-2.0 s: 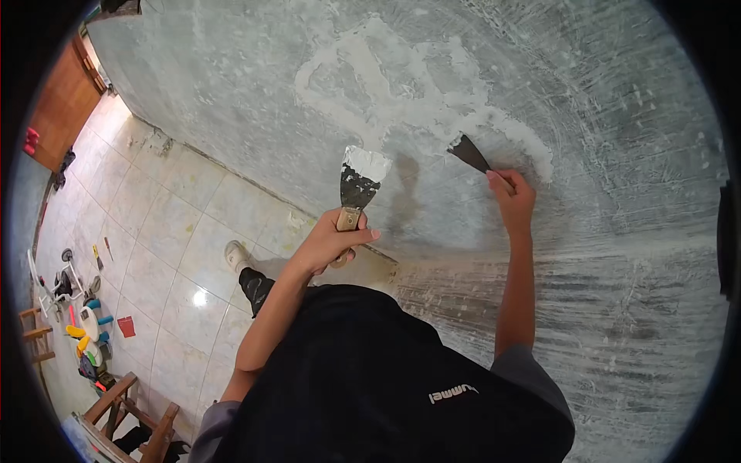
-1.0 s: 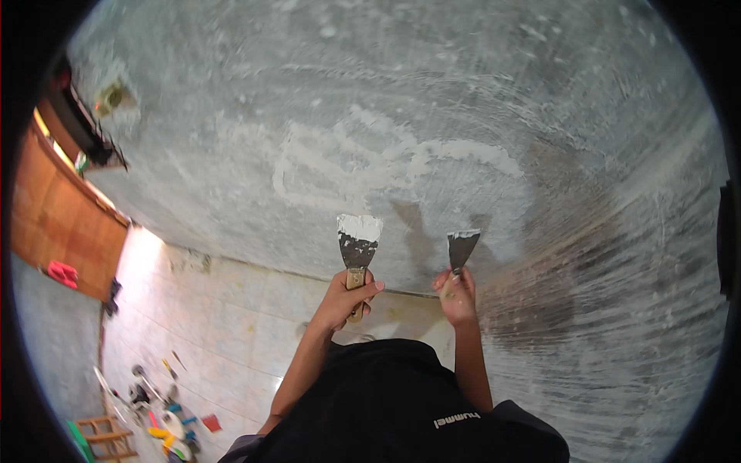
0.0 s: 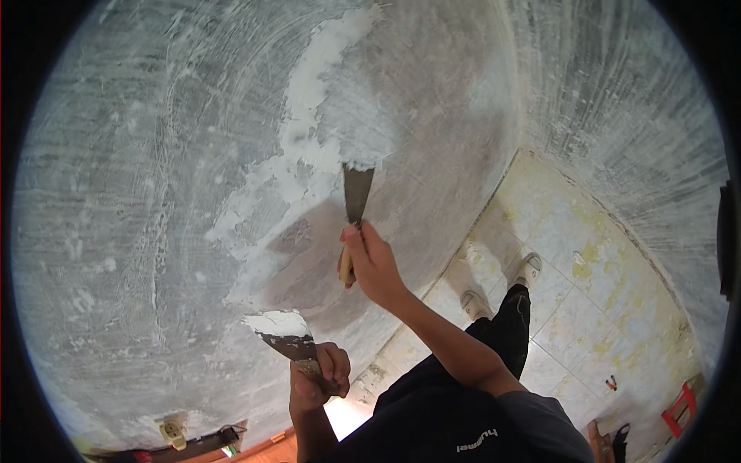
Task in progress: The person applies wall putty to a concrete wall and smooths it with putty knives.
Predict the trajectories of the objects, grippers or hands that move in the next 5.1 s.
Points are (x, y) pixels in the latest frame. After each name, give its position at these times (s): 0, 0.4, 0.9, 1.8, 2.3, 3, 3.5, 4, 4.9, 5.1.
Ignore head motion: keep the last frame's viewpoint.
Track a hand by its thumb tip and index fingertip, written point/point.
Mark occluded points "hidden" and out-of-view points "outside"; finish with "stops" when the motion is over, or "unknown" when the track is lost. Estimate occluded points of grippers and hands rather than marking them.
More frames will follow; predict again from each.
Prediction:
wide putty knife with worn handle: (299, 348) (312, 340) (319, 338) (362, 319) (364, 316) (312, 336) (306, 344) (310, 344) (305, 333) (308, 314)
narrow putty knife with light wooden handle: (354, 213) (342, 213) (341, 234) hidden hidden (362, 203) (365, 201) (347, 218) (356, 199) (370, 279)
left hand: (294, 389)/(328, 373) (299, 385)/(335, 372) (317, 379)/(339, 365) (402, 345)/(386, 352) (406, 345)/(388, 351) (353, 358)/(345, 360) (344, 366)/(337, 368) (349, 370)/(340, 369) (344, 359)/(331, 359) (354, 344)/(332, 340)
right hand: (355, 225)/(348, 242) (343, 226)/(337, 241) (343, 244)/(337, 261) outside (582, 459)/outside (370, 216)/(356, 236) (369, 209)/(356, 231) (349, 222)/(341, 242) (360, 207)/(347, 234) (374, 288)/(365, 310)

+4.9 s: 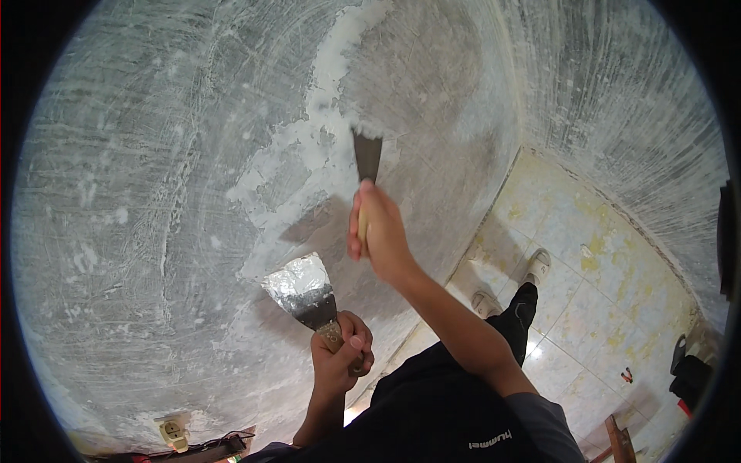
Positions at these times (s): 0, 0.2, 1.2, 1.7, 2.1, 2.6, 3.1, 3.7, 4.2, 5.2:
wide putty knife with worn handle: (318, 314) (321, 297) (329, 307) (319, 308) (321, 307) (338, 308) (354, 288) (337, 305) (338, 310) (344, 308)
narrow putty knife with light wooden handle: (367, 176) (384, 255) (364, 181) (375, 180) (351, 206) (407, 232) (414, 259) (369, 177) (357, 204) (365, 183)
left hand: (361, 338)/(346, 341) (369, 326)/(347, 324) (380, 336)/(355, 332) (371, 341)/(345, 338) (372, 341)/(347, 337) (385, 341)/(361, 336) (393, 323)/(372, 320) (382, 339)/(357, 335) (383, 346)/(357, 339) (385, 350)/(360, 340)
right hand: (372, 183)/(360, 210) (388, 263)/(380, 289) (363, 187)/(353, 209) (369, 189)/(354, 212) (356, 208)/(346, 233) (409, 242)/(400, 267) (420, 270)/(441, 276) (370, 184)/(362, 209) (360, 207)/(347, 229) (367, 188)/(353, 213)

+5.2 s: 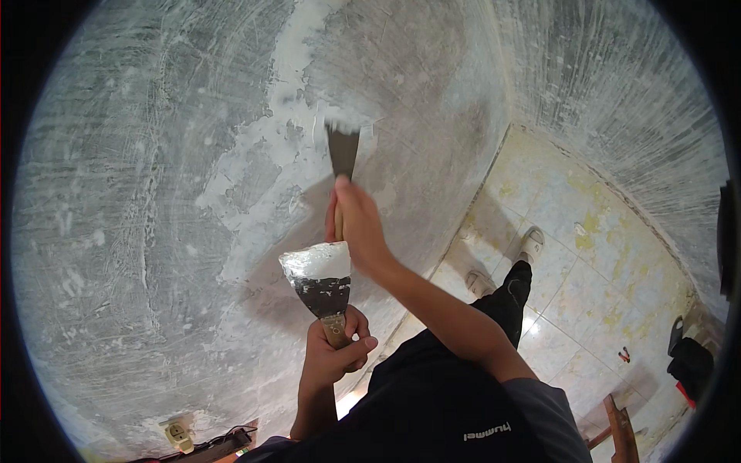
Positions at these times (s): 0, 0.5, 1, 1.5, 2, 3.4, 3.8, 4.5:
wide putty knife with worn handle: (328, 302) (321, 302) (326, 303) (335, 304) (337, 306) (314, 312) (321, 310) (327, 317)
narrow putty knife with light wooden handle: (343, 172) (338, 210) (339, 175) (365, 161) (346, 207) (336, 195) (366, 196) (372, 182)
right hand: (345, 178)/(332, 205) (339, 210)/(330, 238) (347, 186)/(339, 218) (365, 173)/(358, 197) (353, 203)/(345, 227) (339, 196)/(332, 221) (371, 198)/(363, 224) (374, 188)/(362, 212)

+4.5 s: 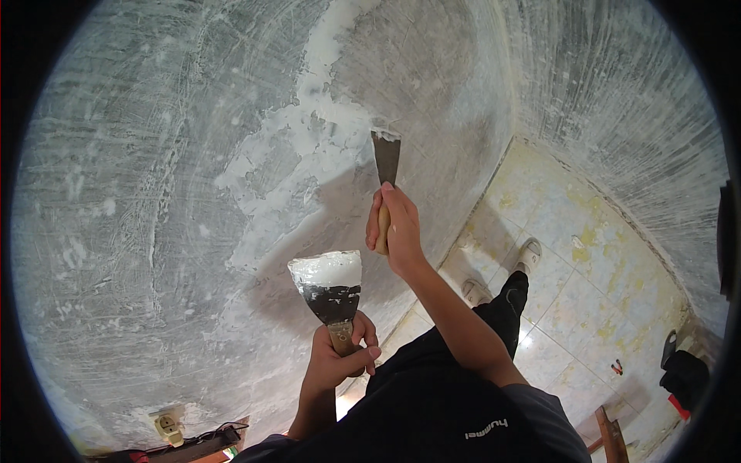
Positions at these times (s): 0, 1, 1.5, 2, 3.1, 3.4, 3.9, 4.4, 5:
wide putty knife with worn handle: (335, 310) (337, 307) (339, 309) (340, 308) (347, 310) (344, 306) (344, 306) (372, 279) (358, 291)
narrow putty knife with light wooden handle: (387, 179) (376, 173) (358, 192) (382, 171) (362, 186) (368, 161) (361, 223) (408, 275) (429, 192)
left hand: (375, 350)/(353, 341) (375, 349)/(355, 340) (376, 350)/(356, 340) (377, 347)/(356, 339) (381, 351)/(360, 341) (379, 347)/(359, 340) (378, 347)/(359, 338) (402, 315)/(384, 309) (392, 324)/(371, 321)
right hand: (389, 185)/(375, 208) (367, 196)/(387, 163) (351, 215)/(360, 190) (400, 178)/(386, 173) (377, 192)/(362, 210) (383, 177)/(367, 196) (383, 225)/(370, 238) (416, 288)/(421, 291) (439, 201)/(427, 215)

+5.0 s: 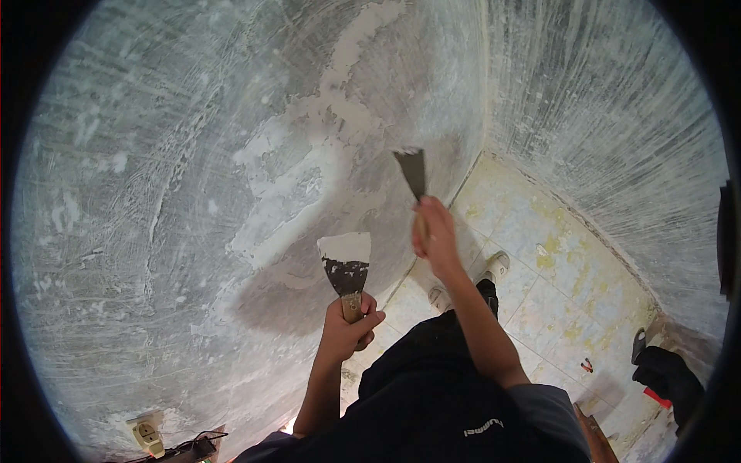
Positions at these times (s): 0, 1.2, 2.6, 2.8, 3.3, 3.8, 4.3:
wide putty knife with worn handle: (348, 284) (344, 298) (337, 300) (337, 281) (334, 274) (329, 294) (331, 297)
narrow putty knife with light wooden handle: (418, 192) (364, 178) (396, 177) (402, 250) (426, 262) (368, 161) (347, 187)
left hand: (383, 316)/(363, 313) (374, 333)/(357, 328) (371, 335)/(351, 329) (372, 316)/(354, 312) (369, 305)/(351, 304) (366, 325)/(348, 321) (365, 330)/(346, 325)
right hand: (428, 200)/(415, 213) (372, 184)/(356, 201) (401, 193)/(379, 209) (410, 253)/(406, 269) (435, 267)/(441, 271) (374, 170)/(356, 185) (355, 190)/(336, 207)

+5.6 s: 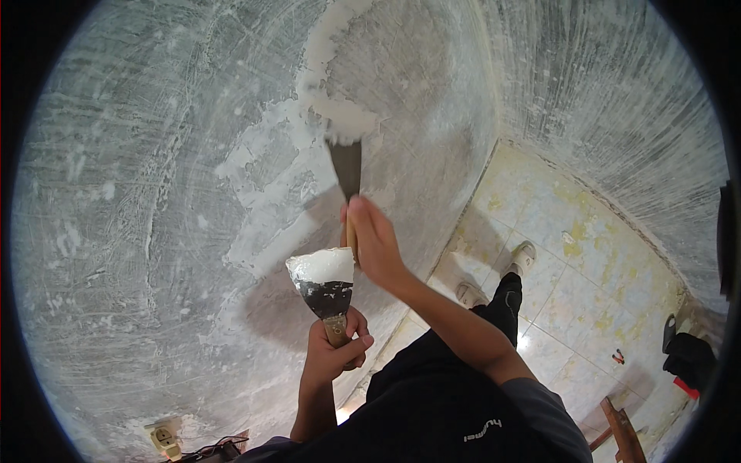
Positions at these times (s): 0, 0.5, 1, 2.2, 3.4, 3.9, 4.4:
wide putty knife with worn handle: (330, 303) (343, 309) (350, 283) (331, 303) (340, 284) (334, 260) (307, 298)
narrow putty knife with light wooden handle: (351, 192) (346, 158) (396, 255) (354, 158) (386, 240) (447, 247) (350, 156)
left hand: (369, 339)/(349, 335) (380, 347)/(358, 342) (386, 315)/(367, 313) (373, 334)/(352, 333) (380, 314)/(361, 313) (384, 292)/(362, 293) (367, 316)/(345, 323)
right hand: (351, 202)/(341, 227) (351, 173)/(336, 198) (408, 264)/(418, 276) (357, 176)/(343, 199) (396, 245)/(387, 265) (455, 255)/(462, 263) (355, 166)/(345, 189)

